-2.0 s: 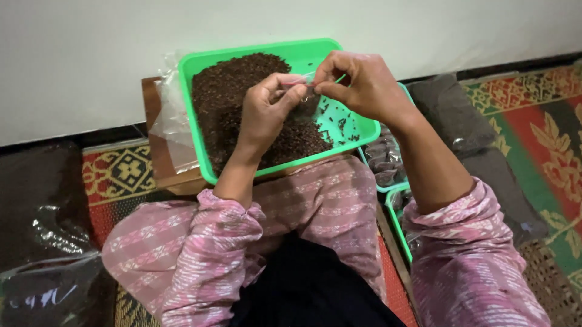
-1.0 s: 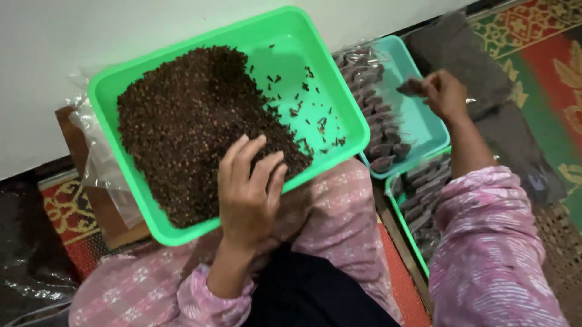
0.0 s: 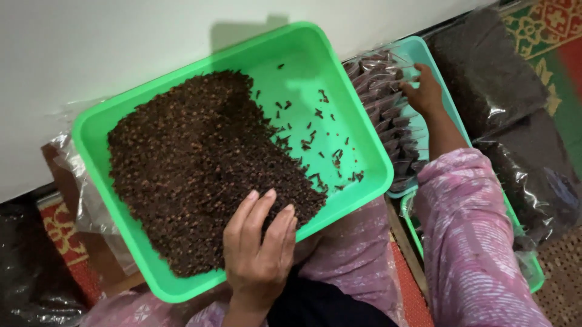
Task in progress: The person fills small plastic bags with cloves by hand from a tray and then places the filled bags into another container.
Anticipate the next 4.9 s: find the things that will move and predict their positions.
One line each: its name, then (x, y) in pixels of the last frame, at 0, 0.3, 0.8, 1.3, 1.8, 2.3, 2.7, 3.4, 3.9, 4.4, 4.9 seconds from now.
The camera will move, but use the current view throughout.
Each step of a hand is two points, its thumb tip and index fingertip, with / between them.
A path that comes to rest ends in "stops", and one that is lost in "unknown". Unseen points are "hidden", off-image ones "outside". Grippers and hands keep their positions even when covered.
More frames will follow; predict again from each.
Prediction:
small clear plastic bag: hidden hidden hidden hidden hidden hidden (87, 222) (15, 253) (209, 208) (242, 205) (238, 205)
left hand: (291, 218)/(289, 206) (285, 221)/(283, 209) (232, 297)/(225, 296) (103, 251)/(92, 246) (114, 232)/(113, 228) (88, 219)/(53, 215) (76, 229)/(66, 234) (10, 280)/(4, 293) (165, 245)/(160, 254) (244, 212)/(240, 191) (249, 218)/(224, 220)
right hand: (403, 86)/(418, 64) (430, 78)/(430, 60) (316, 185)/(305, 177) (305, 178)/(297, 169) (300, 177)/(290, 168) (303, 180)/(290, 173) (301, 181)/(290, 173) (298, 181)/(289, 175) (259, 204)/(250, 186) (249, 218)/(245, 208) (272, 203)/(262, 174)

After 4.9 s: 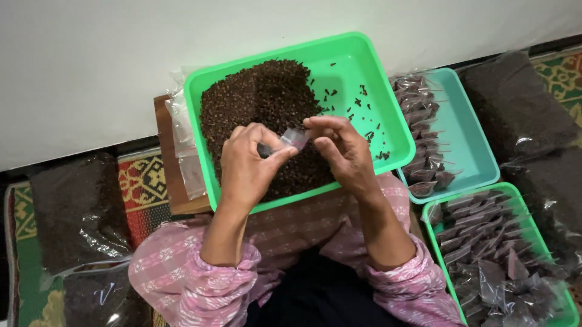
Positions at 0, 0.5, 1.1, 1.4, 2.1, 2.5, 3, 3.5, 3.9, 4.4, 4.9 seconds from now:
small clear plastic bag: (291, 142) (291, 149) (289, 154) (286, 152) (291, 125) (291, 128) (296, 134) (290, 125) (292, 123) (285, 120) (263, 103)
left hand: (296, 156)/(279, 154) (297, 164)/(276, 162) (296, 171)/(277, 166) (296, 171)/(279, 165) (279, 154)/(280, 147) (270, 150)/(281, 158) (313, 160)/(267, 96) (308, 140)/(291, 108) (312, 139)/(293, 120) (310, 121)/(293, 110) (285, 104)/(262, 81)
right hand: (317, 140)/(311, 119) (302, 157)/(298, 129) (306, 164)/(303, 157) (301, 174)/(297, 166) (310, 134)/(316, 132) (307, 145)/(310, 138) (299, 153)/(304, 141) (296, 144)/(309, 133) (289, 145)/(305, 139) (295, 143)/(293, 116) (376, 151)/(368, 113)

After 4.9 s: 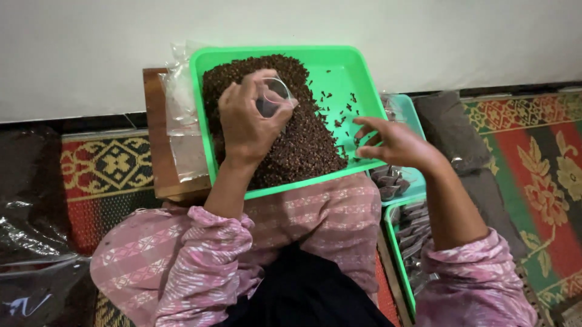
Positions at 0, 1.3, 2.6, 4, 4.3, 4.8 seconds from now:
small clear plastic bag: (272, 97) (295, 96) (310, 91) stops
left hand: (294, 101)/(275, 76) (311, 107)/(290, 74) (321, 101)/(302, 80) (315, 102)/(301, 71) (311, 101)/(302, 87) (309, 101)/(301, 89)
right hand: (362, 155)/(355, 122) (308, 125)/(306, 97) (327, 75)/(314, 67) (311, 115)/(314, 105) (328, 124)/(325, 115) (325, 87)/(320, 71)

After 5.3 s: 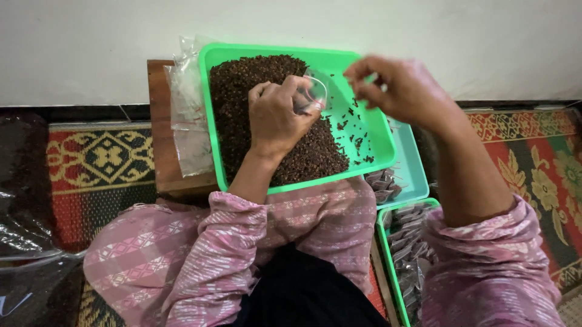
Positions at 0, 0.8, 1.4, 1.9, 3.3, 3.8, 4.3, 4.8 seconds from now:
right hand: (357, 90)/(350, 78) (335, 154)/(328, 125) (321, 125)/(319, 112) (333, 83)/(330, 68) (331, 127)/(319, 122) (323, 127)/(317, 112) (335, 87)/(326, 68) (352, 92)/(345, 82)

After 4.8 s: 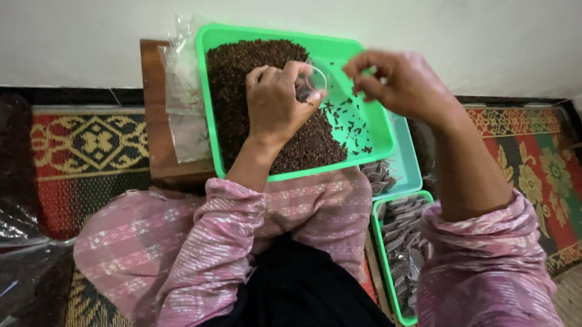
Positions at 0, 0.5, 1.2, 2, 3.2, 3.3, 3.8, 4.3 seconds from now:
right hand: (356, 84)/(349, 73) (345, 139)/(335, 127) (320, 116)/(317, 107) (330, 78)/(322, 60) (320, 123)/(312, 102) (318, 118)/(313, 105) (341, 85)/(340, 74) (343, 59)/(340, 49)

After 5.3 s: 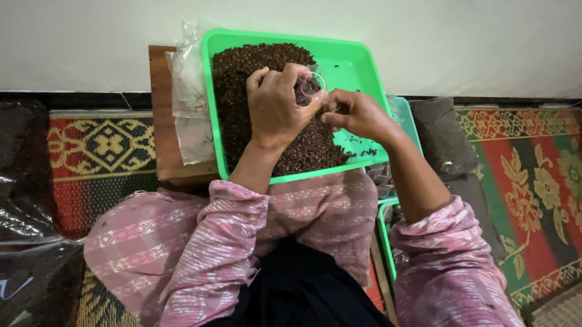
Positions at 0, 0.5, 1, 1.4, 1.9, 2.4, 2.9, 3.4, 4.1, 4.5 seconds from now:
right hand: (324, 121)/(328, 113) (338, 79)/(331, 60) (351, 82)/(347, 68) (349, 145)/(341, 126) (321, 124)/(316, 106) (344, 79)/(341, 68) (347, 76)/(343, 60) (328, 120)/(332, 112) (316, 105)/(318, 94) (322, 96)/(325, 94)

